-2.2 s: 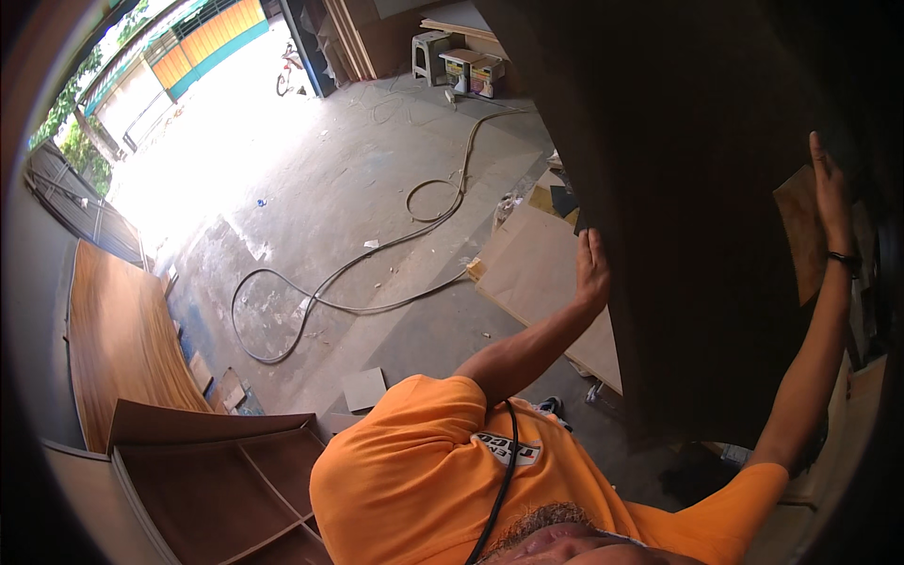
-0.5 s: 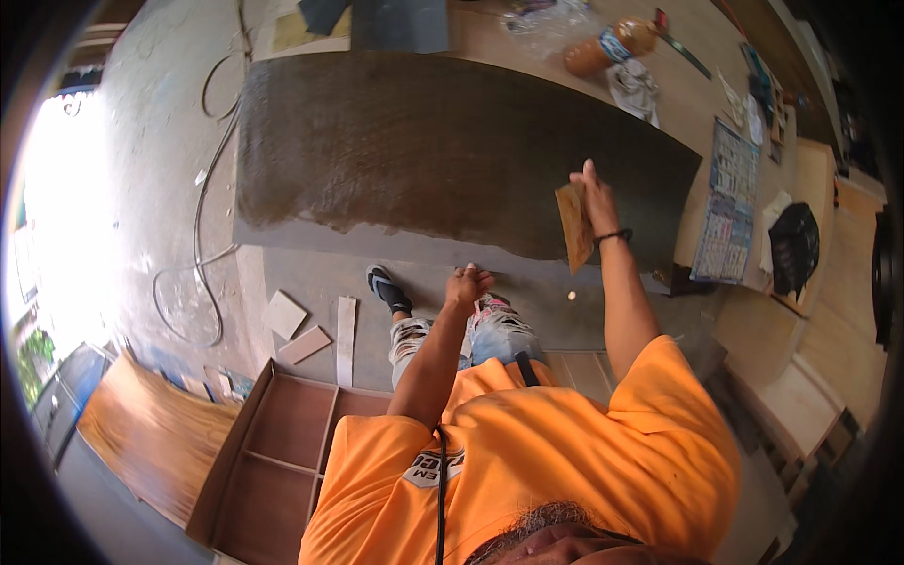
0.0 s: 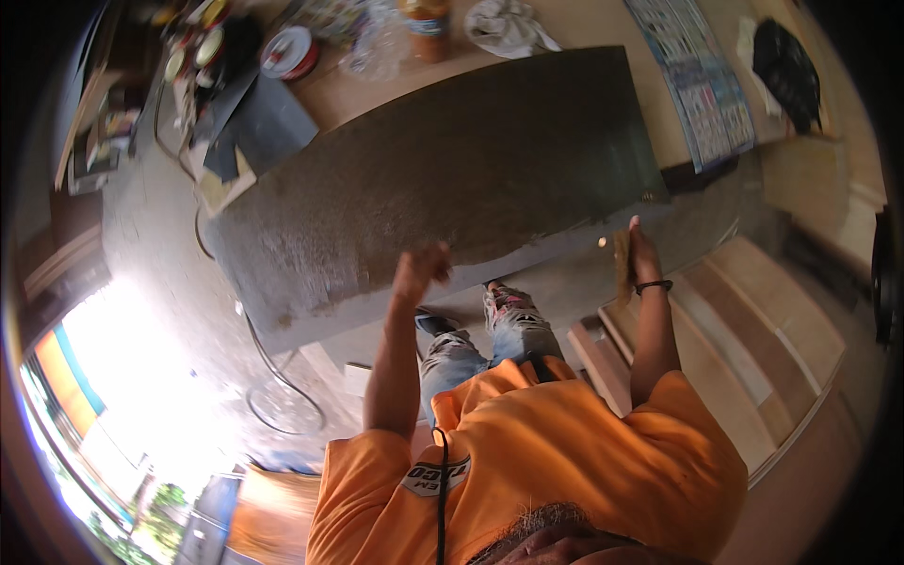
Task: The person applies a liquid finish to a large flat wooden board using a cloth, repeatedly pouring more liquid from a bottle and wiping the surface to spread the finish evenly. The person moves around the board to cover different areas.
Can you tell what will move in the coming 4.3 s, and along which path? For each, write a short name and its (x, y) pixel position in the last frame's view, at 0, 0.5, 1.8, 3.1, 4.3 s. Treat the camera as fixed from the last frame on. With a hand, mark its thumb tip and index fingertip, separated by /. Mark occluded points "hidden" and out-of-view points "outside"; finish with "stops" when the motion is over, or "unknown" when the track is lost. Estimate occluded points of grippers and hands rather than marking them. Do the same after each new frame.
flat yellowish glue spreader: (623, 264) (606, 391) (582, 338) (543, 354) (548, 367)
plastic bottle of amber liquid: (427, 21) (421, 14) (233, 419) (238, 404) (236, 407)
left hand: (442, 245)/(444, 254) (427, 22)/outside (241, 417)/(212, 407) (247, 400)/(230, 379) (244, 406)/(227, 379)
right hand: (637, 218)/(621, 240) (631, 369)/(611, 387) (594, 305)/(572, 317) (562, 330)/(545, 337) (564, 342)/(547, 346)

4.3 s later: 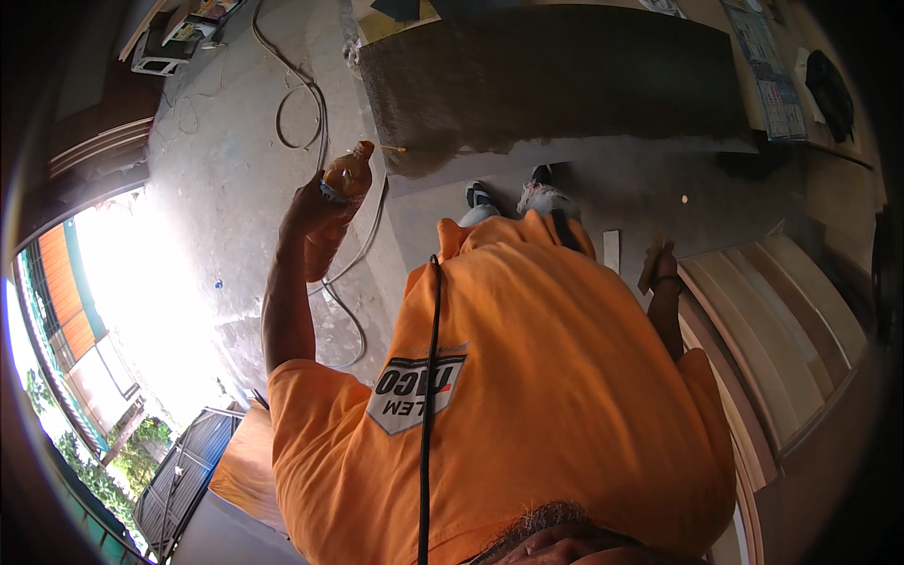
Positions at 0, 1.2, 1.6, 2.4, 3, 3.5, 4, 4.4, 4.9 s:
flat yellowish glue spreader: (651, 267) (704, 281) (689, 295) (710, 215) (579, 81) (516, 91) (594, 117) (624, 110) (645, 128)
plastic bottle of amber liquid: (336, 205) (712, 98) (760, 98) (502, 141) (382, 173) (371, 158) (431, 12) outside outside
left hand: (345, 208)/(333, 175) (709, 103)/(713, 76) (758, 104)/(760, 80) (512, 150)/(490, 107) (403, 187)/(375, 143) (389, 167)/(357, 124) (446, 20)/outside outside outside
right hand: (671, 237)/(649, 249) (731, 270)/(708, 272) (717, 282)/(690, 293) (733, 192)/(712, 204) (598, 76)/(589, 64) (540, 103)/(527, 92) (608, 129)/(603, 118) (635, 125)/(633, 114) (652, 144)/(650, 133)

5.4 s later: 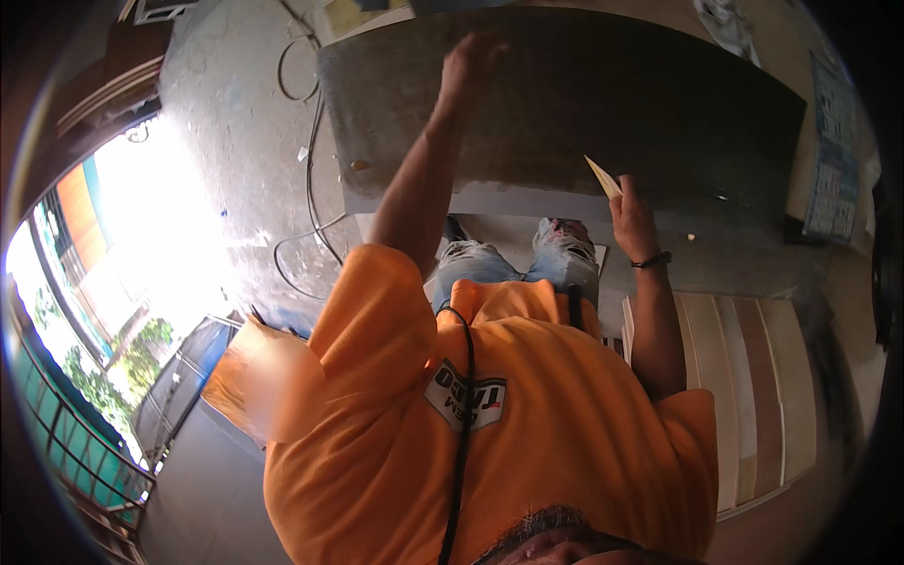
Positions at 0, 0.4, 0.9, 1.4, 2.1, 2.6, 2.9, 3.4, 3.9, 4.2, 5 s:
large dark laminate sheet: (565, 113) (565, 113) (560, 79) (553, 80) (519, 98) (478, 119) (449, 132) (397, 148) (421, 142) (428, 148) (447, 145)
flat yellowish glue spreader: (605, 179) (445, 175) (372, 156) (387, 147) (393, 143) (368, 159) (353, 194) (371, 152) (398, 134) (375, 177) (418, 147)
left hand: (500, 52)/(489, 38) (357, 211)/(353, 206) (374, 203)/(379, 197) (396, 197)/(399, 191) (386, 195)/(389, 191) (372, 195)/(391, 190) (367, 212)/(394, 195) (364, 205)/(385, 201) (367, 194)/(386, 191) (353, 189)/(380, 189) (354, 190)/(380, 189)
right hand: (613, 195)/(617, 180) (452, 173)/(456, 164) (371, 162)/(378, 158) (388, 154)/(392, 148) (393, 153)/(400, 148) (370, 168)/(375, 161) (355, 199)/(360, 195) (375, 166)/(374, 153) (398, 143)/(403, 136) (380, 188)/(382, 180) (429, 154)/(429, 146)

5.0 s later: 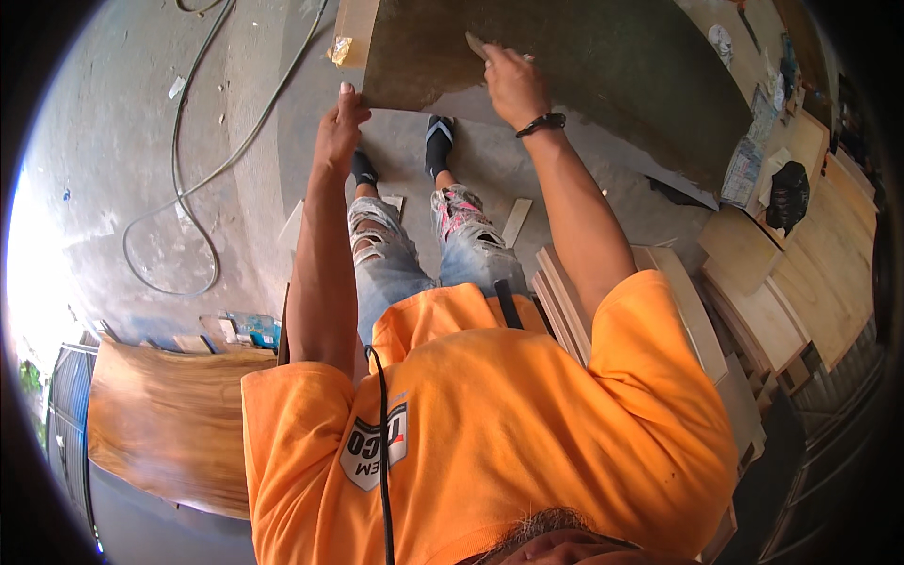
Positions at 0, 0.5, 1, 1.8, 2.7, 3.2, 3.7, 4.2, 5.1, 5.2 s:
large dark laminate sheet: (579, 64) (580, 70) (595, 77) (609, 93) (615, 102) (610, 107) (605, 104) (600, 103) (610, 101) (596, 95)
flat yellowish glue spreader: (480, 48) (468, 50) (445, 145) (499, 59) (543, 61) (535, 74) (564, 136) (581, 74) (628, 102) (606, 97)
left hand: (346, 84)/(361, 96) (342, 82)/(353, 99) (325, 83)/(350, 99) (392, 90)/(403, 111) (439, 92)/(437, 114) (436, 91)/(436, 115) (438, 95)/(436, 117) (494, 105)/(472, 124) (526, 122)/(496, 134) (537, 125)/(506, 134)
right hand: (497, 62)/(498, 52) (472, 63)/(473, 56) (457, 153)/(452, 138) (506, 72)/(505, 70) (556, 73)/(554, 68) (545, 89)/(541, 80) (579, 155)/(571, 142) (591, 83)/(586, 78) (628, 122)/(628, 109) (606, 108)/(606, 99)

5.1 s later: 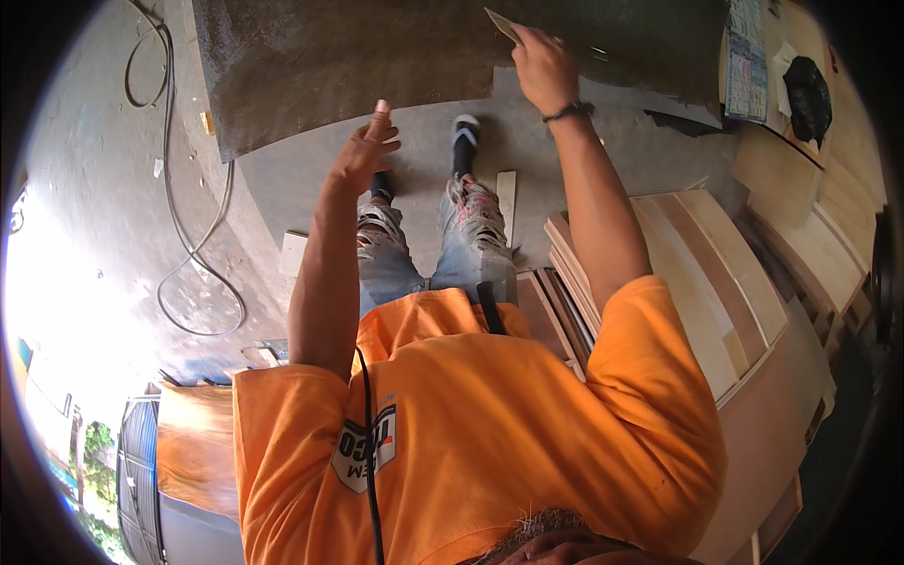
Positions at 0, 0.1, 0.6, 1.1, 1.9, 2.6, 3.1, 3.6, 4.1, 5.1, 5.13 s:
large dark laminate sheet: (473, 35) (459, 36) (478, 40) (482, 39) (489, 45) (498, 39) (483, 47) (485, 46) (479, 48) (499, 42) (498, 43)
flat yellowish glue spreader: (504, 25) (486, 32) (474, 70) (533, 52) (524, 89) (545, 44) (488, 15) (544, 43) (533, 47) (580, 48) (582, 43)
left hand: (382, 104)/(388, 125) (398, 101)/(400, 120) (396, 93)/(402, 115) (412, 94)/(410, 117) (444, 84)/(436, 110) (482, 84)/(467, 107) (470, 84)/(463, 111) (464, 83)/(462, 111) (472, 81)/(465, 110) (459, 84)/(455, 112) (459, 84)/(455, 111)
right hand: (515, 49)/(510, 34) (491, 45)/(488, 35) (474, 83)/(474, 76) (549, 76)/(543, 58) (528, 104)/(525, 98) (562, 52)/(561, 45) (494, 32)/(495, 31) (563, 50)/(554, 45) (547, 60)/(542, 54) (590, 61)/(587, 53) (591, 58)/(588, 50)

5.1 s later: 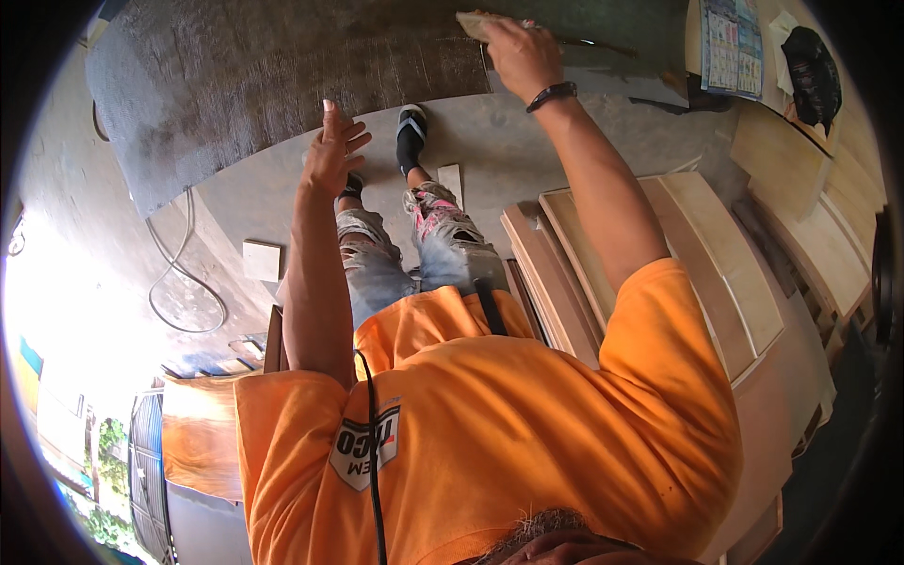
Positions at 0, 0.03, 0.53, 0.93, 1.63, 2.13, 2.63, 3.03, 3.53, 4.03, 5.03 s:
large dark laminate sheet: (381, 40) (381, 40) (377, 43) (377, 24) (443, 31) (436, 26) (433, 35) (434, 35) (434, 29) (430, 21) (436, 21)
flat yellowish glue spreader: (479, 25) (480, 18) (482, 75) (559, 86) (556, 14) (547, 3) (550, 7) (535, 8) (533, 60) (608, 69) (580, 76)
left hand: (327, 104)/(351, 123) (327, 104)/(351, 123) (328, 102)/(351, 123) (339, 96)/(358, 118) (582, 106)/(569, 104) (583, 95)/(572, 96) (439, 100)/(441, 91) (452, 83)/(448, 90) (445, 72)/(438, 91) (440, 72)/(436, 92) (438, 67)/(431, 92)
right hand: (493, 38)/(489, 29) (494, 34)/(490, 25) (490, 91)/(482, 78) (567, 107)/(561, 89) (569, 35)/(565, 25) (561, 14)/(555, 7) (561, 16)/(556, 6) (549, 21)/(546, 14) (545, 73)/(538, 64) (623, 84)/(611, 68) (590, 89)/(581, 76)

